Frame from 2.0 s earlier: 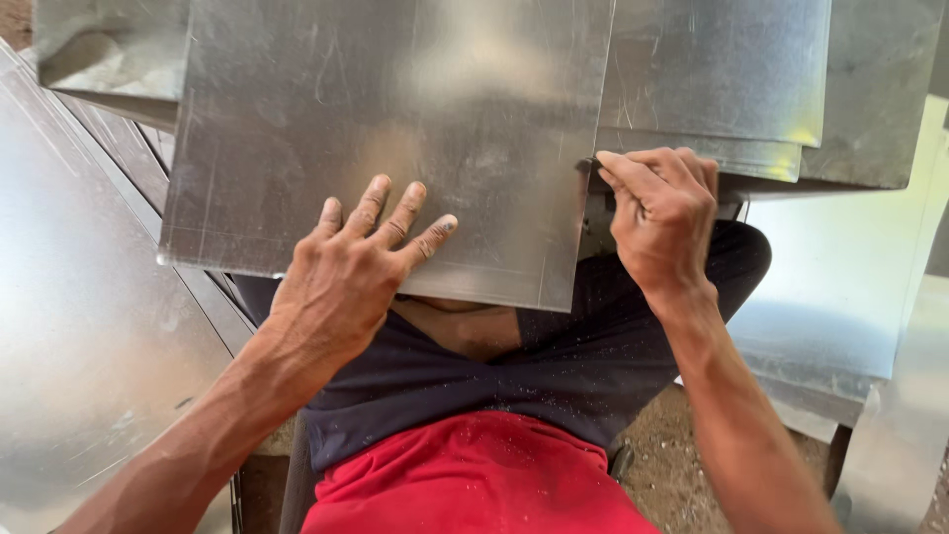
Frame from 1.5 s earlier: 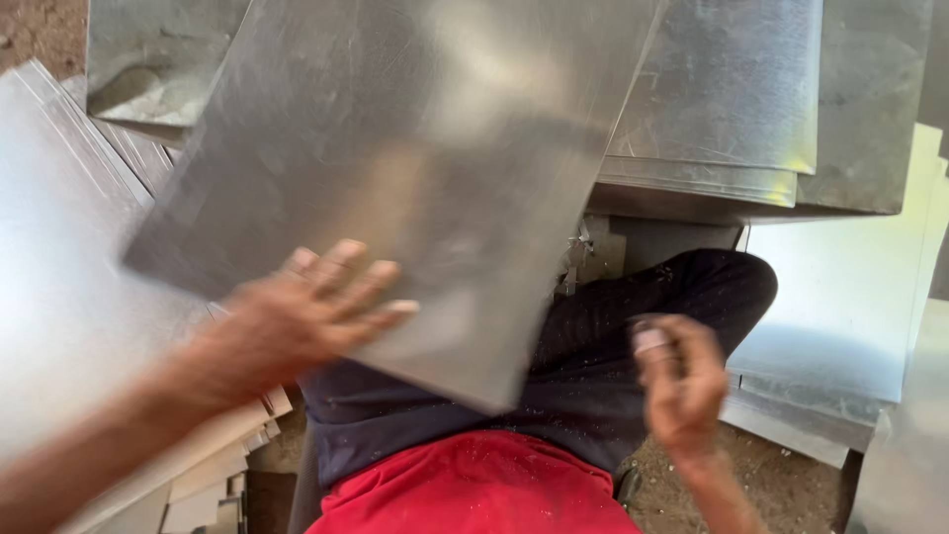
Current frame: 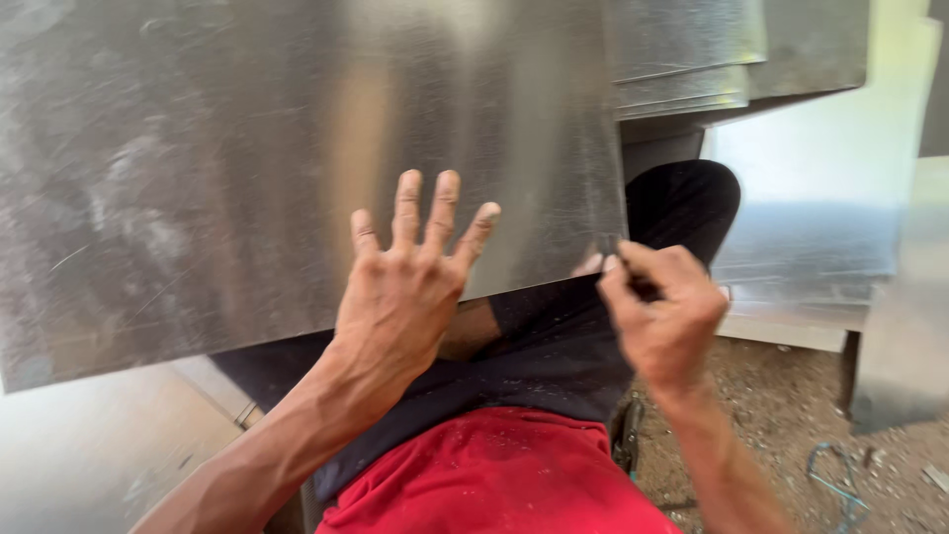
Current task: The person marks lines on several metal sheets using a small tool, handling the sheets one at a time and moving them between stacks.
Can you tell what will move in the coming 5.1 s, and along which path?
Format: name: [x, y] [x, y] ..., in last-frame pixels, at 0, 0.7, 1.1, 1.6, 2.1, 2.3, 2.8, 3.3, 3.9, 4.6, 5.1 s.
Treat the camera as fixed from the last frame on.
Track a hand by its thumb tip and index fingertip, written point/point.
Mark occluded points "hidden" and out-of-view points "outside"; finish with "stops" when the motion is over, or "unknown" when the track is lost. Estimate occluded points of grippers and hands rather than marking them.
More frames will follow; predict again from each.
large rectangular metal sheet: [289, 133] [304, 123] [252, 97] [231, 96] [366, 102] [400, 94] [397, 101] [410, 90] [408, 100] [396, 91] [363, 88]
small dark marking tool: [630, 270] [636, 269] [656, 283] [667, 271] [679, 258] [608, 197] [622, 224] [636, 251] [552, 269] [494, 314] [569, 166]
left hand: [418, 293]/[486, 205] [420, 279]/[500, 198] [364, 260]/[446, 214] [387, 279]/[437, 199] [295, 325]/[362, 259] [401, 291]/[449, 201] [408, 288]/[473, 208] [449, 277]/[508, 205] [458, 273]/[522, 198] [443, 284]/[509, 205] [370, 291]/[437, 234]
right hand: [594, 265]/[601, 254] [630, 285]/[632, 269] [638, 279]/[641, 266] [562, 253]/[543, 240] [701, 262]/[673, 240] [618, 214]/[618, 196] [537, 382]/[509, 371] [625, 264]/[628, 249] [569, 264]/[572, 256] [532, 309]/[540, 296] [587, 175]/[582, 168]

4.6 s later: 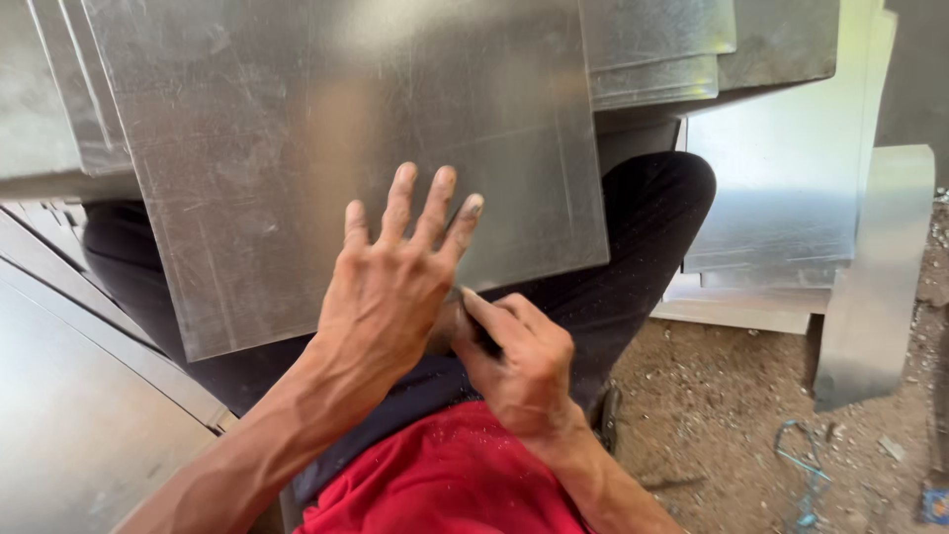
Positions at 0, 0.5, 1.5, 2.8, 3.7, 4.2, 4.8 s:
large rectangular metal sheet: [348, 89] [318, 87] [504, 111] outside outside outside outside
small dark marking tool: [472, 314] [540, 154] [699, 306] hidden outside [149, 441] [141, 443]
left hand: [418, 287]/[479, 200] [343, 300]/[407, 235] [356, 329]/[352, 328] [189, 482]/[177, 471] outside outside [157, 518]/[160, 511]
right hand: [510, 307]/[518, 291] [559, 162]/[553, 155] [666, 293]/[673, 309] unknown

